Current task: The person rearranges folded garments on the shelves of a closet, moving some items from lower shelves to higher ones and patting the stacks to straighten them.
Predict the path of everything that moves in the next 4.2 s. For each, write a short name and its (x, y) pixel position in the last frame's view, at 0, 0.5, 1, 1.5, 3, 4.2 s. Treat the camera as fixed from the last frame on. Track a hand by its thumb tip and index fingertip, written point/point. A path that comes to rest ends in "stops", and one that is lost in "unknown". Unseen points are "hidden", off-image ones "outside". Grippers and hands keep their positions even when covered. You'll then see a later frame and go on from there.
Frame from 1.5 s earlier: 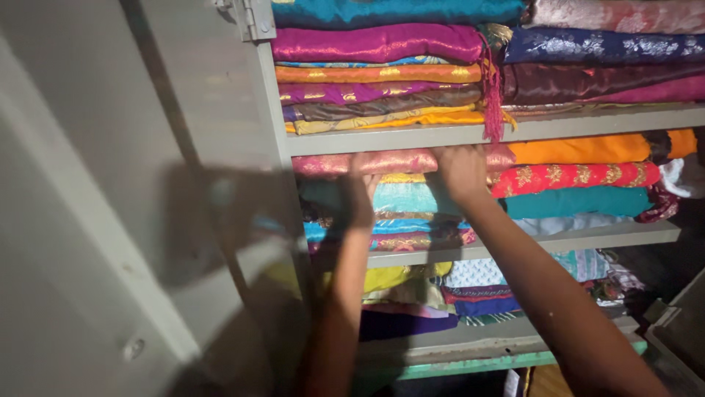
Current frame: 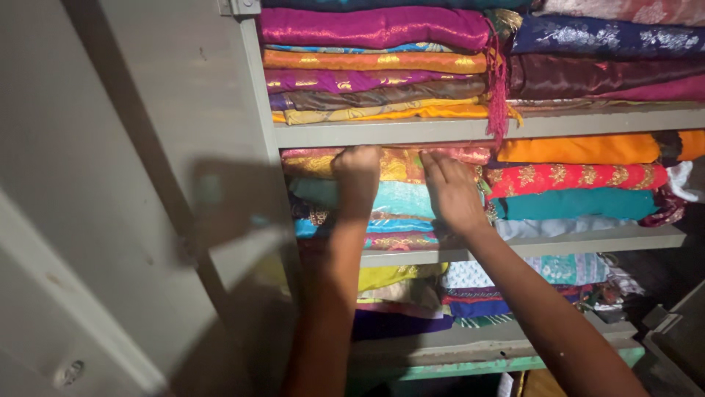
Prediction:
pink and gold folded saree: (394, 150) (390, 154) (391, 152) (392, 155) (384, 148) (391, 126)
mustard saree with yellow tassels: (540, 384) (540, 384) (540, 384) (540, 384) (540, 384) outside
left hand: (374, 148)/(373, 156) (356, 161)/(359, 144) (384, 190)/(376, 182) (379, 168)/(381, 160) (403, 179)/(398, 142) outside
right hand: (429, 178)/(425, 152) (425, 147)/(430, 129) (424, 221)/(415, 197) (417, 195)/(403, 174) (421, 210)/(424, 190) outside

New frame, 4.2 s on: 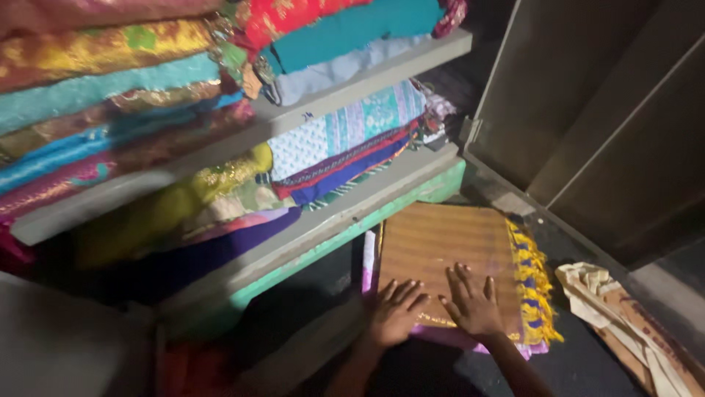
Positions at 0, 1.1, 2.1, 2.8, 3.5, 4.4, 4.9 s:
mustard saree with yellow tassels: (454, 268) (459, 280) (462, 279) (458, 299) (463, 275) (406, 130) hidden
left hand: (411, 319)/(425, 295) (396, 276)/(388, 278) (381, 292)/(385, 290) (403, 306)/(395, 276) (376, 283)/(370, 237) (209, 181)/(245, 163) outside
right hand: (445, 301)/(453, 269) (449, 335)/(440, 306) (554, 289)/(515, 282) (521, 322)/(498, 285) (551, 274)/(567, 211) (519, 79)/outside outside

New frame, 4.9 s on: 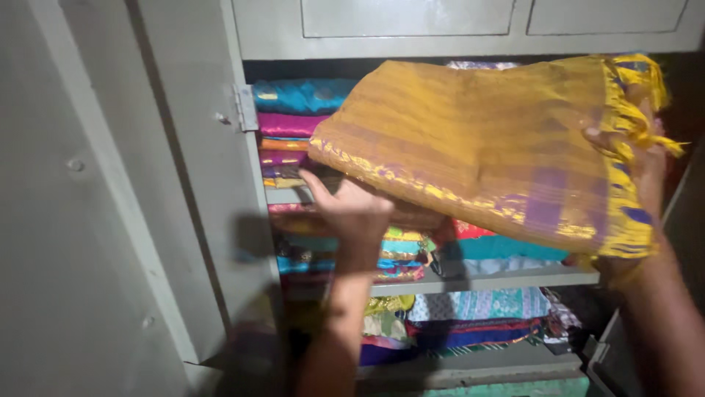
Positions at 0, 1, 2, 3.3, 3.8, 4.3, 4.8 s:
mustard saree with yellow tassels: (490, 149) (373, 118) (341, 112) (338, 73) (330, 82) hidden hidden
left hand: (311, 164)/(363, 131) (270, 107)/(280, 94) (300, 116)/(301, 106) (303, 68)/(278, 51) (316, 99)/(296, 73) (478, 280)/(473, 243) outside
right hand: (589, 133)/(605, 97) (414, 102)/(460, 64) (402, 65)/(399, 66) (376, 94)/(373, 78) (362, 119)/(361, 85) (482, 279)/(479, 250) outside

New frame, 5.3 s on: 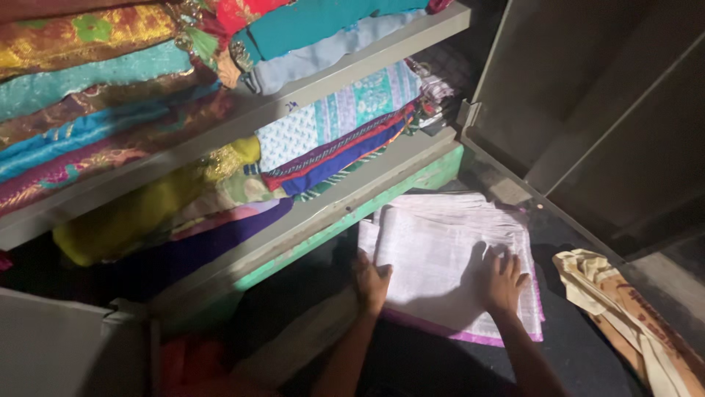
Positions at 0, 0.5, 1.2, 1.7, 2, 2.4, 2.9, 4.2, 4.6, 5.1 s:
white saree with pink border: (449, 268) (452, 266) (456, 266) (457, 273) (459, 276) (478, 286) (464, 265) (451, 284) (440, 298) (437, 309)
left hand: (389, 265)/(359, 249) (408, 274)/(404, 259) (409, 285)/(404, 274) (370, 252)/(358, 243) (393, 251)/(393, 253) (400, 274)/(400, 268) (399, 275)/(398, 265) (393, 275)/(393, 273) (381, 269)/(347, 244) (379, 301)/(381, 268)
right hand: (476, 271)/(493, 248) (472, 279)/(484, 251) (437, 255)/(440, 207) (458, 279)/(464, 278) (451, 296)/(440, 288) (457, 301)/(453, 293) (431, 230)/(419, 213) (510, 282)/(493, 266) (506, 282)/(522, 251) (506, 306)/(492, 270)

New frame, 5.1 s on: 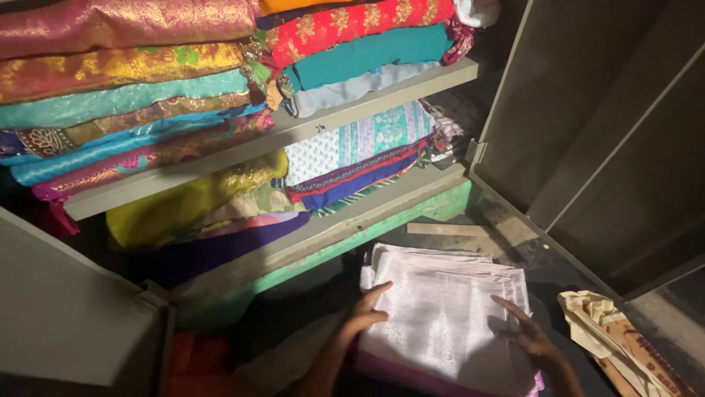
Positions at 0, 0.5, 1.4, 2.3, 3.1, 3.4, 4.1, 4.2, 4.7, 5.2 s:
white saree with pink border: (443, 320) (465, 320) (338, 20) outside outside outside outside outside outside outside
left hand: (385, 320)/(389, 288) (418, 313)/(438, 273) (194, 136)/(183, 43) outside outside outside outside outside outside (11, 86)/(30, 62)
right hand: (510, 337)/(498, 299) (514, 326)/(499, 295) (461, 83)/(465, 31) outside outside outside outside outside outside outside

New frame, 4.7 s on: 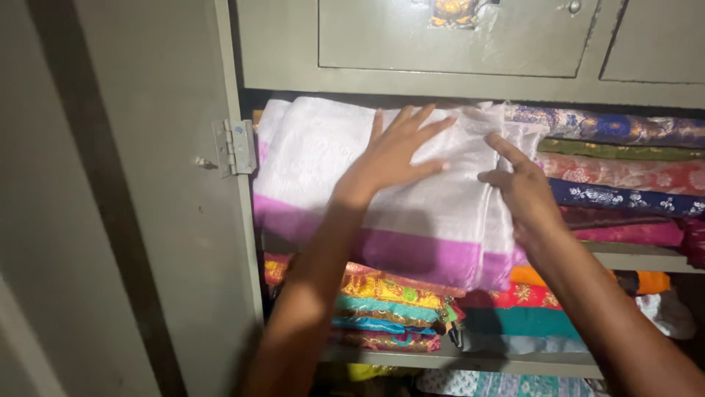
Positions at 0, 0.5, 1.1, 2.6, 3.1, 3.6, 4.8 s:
white saree with pink border: (391, 193) (396, 182) (442, 187) (477, 263) (453, 294) (449, 335) outside
left hand: (447, 167)/(454, 115) (332, 264)/(338, 246) (322, 156)/(348, 156) (413, 194)/(399, 178) (415, 233)/(402, 165) (439, 269)/(449, 252) (426, 370)/(438, 350)
right hand: (486, 177)/(487, 135) (497, 154)/(492, 131) (541, 242)/(556, 203) (505, 369)/(550, 350) (464, 380)/(491, 353) (472, 396)/(484, 366) outside

